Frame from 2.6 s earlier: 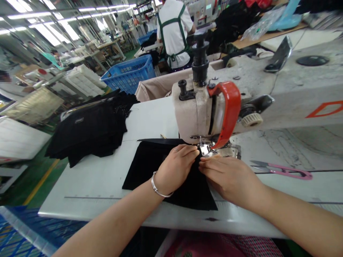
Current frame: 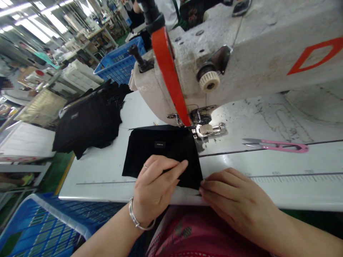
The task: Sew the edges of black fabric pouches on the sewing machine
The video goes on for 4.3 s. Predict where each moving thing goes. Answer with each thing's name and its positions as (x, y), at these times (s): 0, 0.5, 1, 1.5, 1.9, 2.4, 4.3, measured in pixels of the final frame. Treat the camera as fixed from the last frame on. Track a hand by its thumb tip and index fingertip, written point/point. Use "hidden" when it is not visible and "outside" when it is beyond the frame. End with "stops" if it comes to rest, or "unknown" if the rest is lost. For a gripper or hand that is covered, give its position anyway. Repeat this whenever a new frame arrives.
black zippered fabric pouch: (161, 152) (162, 154) (161, 155) (159, 149) (157, 136) (151, 119) (142, 121)
pink thread snips: (277, 146) (277, 146) (277, 146) (277, 146) (277, 146) (277, 146) (271, 140)
left hand: (182, 175)/(194, 167) (193, 192)/(203, 186) (195, 195)/(205, 192) (193, 185)/(200, 184) (189, 163)/(196, 162) (187, 140)/(192, 140) (179, 124)/(183, 120)
right hand: (209, 199)/(200, 197) (213, 201)/(204, 199) (215, 200)/(207, 202) (211, 191)/(197, 184) (205, 170)/(195, 165) (202, 149)/(195, 141) (277, 146)/(266, 138)

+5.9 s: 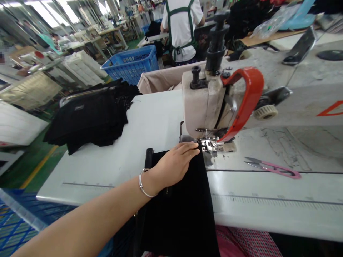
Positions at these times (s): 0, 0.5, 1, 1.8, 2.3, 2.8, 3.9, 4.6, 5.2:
black zippered fabric pouch: (180, 200) (184, 206) (185, 207) (183, 207) (186, 205) (186, 200) (177, 182) stops
left hand: (190, 159)/(203, 152) (191, 159)/(204, 152) (192, 163)/(209, 159) (194, 164)/(205, 165) (196, 162)/(202, 160) (191, 166)/(202, 150) outside/(216, 247) (159, 225)/(174, 217) outside/(214, 252)

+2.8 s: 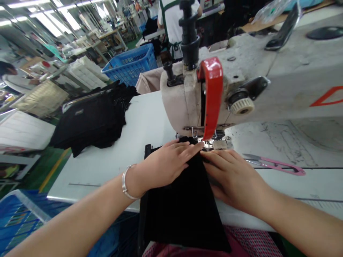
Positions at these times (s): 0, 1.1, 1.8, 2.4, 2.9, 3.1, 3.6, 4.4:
black zippered fabric pouch: (181, 200) (172, 182) (172, 182) (173, 182) (173, 182) (173, 181) (172, 183) (172, 150)
left hand: (186, 165)/(197, 149) outside/(211, 247) (155, 224)/(170, 216) outside/(209, 253) (193, 255)/(205, 248) outside/(206, 250) (201, 255)/(205, 251) (196, 197)/(204, 193)
right hand: (209, 181)/(200, 167) (202, 247)/outside (199, 249)/outside (203, 255)/outside outside (207, 256)/outside outside/(209, 253) (215, 202)/(203, 192)

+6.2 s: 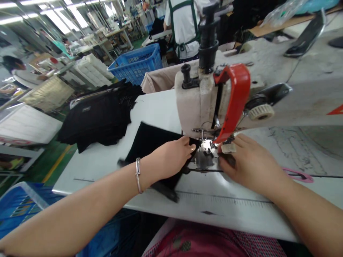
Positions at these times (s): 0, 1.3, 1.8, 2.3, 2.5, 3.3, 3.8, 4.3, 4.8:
black zippered fabric pouch: hidden (170, 172) (170, 161) (167, 143) (168, 139) (168, 139) (167, 134) (167, 132) (167, 131)
right hand: (222, 157)/(221, 153) (232, 200)/(242, 217) (220, 177)/(205, 173) (217, 164)/(205, 155) (217, 162)/(206, 154) (214, 165)/(207, 161) (214, 158)/(206, 154) (212, 156)/(206, 150) (211, 157)/(205, 148)

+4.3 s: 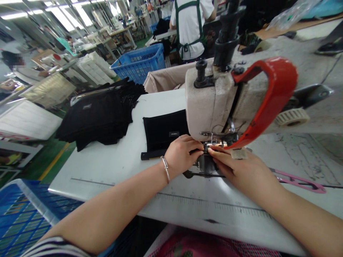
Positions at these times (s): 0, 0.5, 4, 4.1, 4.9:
black zippered fabric pouch: (94, 114) (94, 114) (89, 115) (91, 114) (142, 190)
left hand: (203, 151)/(204, 150) (202, 150)/(203, 150) (104, 125)/(103, 121) (100, 122)/(99, 118) (164, 211)/(165, 177)
right hand: (216, 161)/(209, 153) (216, 161)/(209, 151) (217, 172)/(211, 164) (217, 172)/(211, 164) (201, 200)/(194, 184)

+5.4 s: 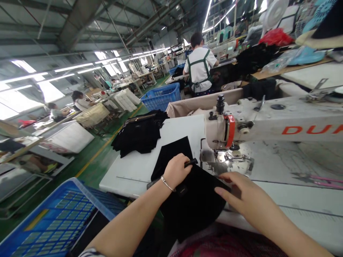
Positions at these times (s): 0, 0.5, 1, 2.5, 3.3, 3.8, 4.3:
black zippered fabric pouch: (188, 187) (187, 204) (192, 203) (189, 173) stops
left hand: (192, 166)/(191, 166) (185, 186)/(185, 180) (183, 189)/(185, 187) (213, 153)/(213, 152) (215, 163)/(220, 160) stops
right hand: (219, 190)/(220, 180) (210, 197)/(214, 197) (212, 198)/(211, 190) (224, 172)/(213, 167) (225, 173)/(215, 168) (226, 176)/(216, 170) (225, 176)/(214, 171)

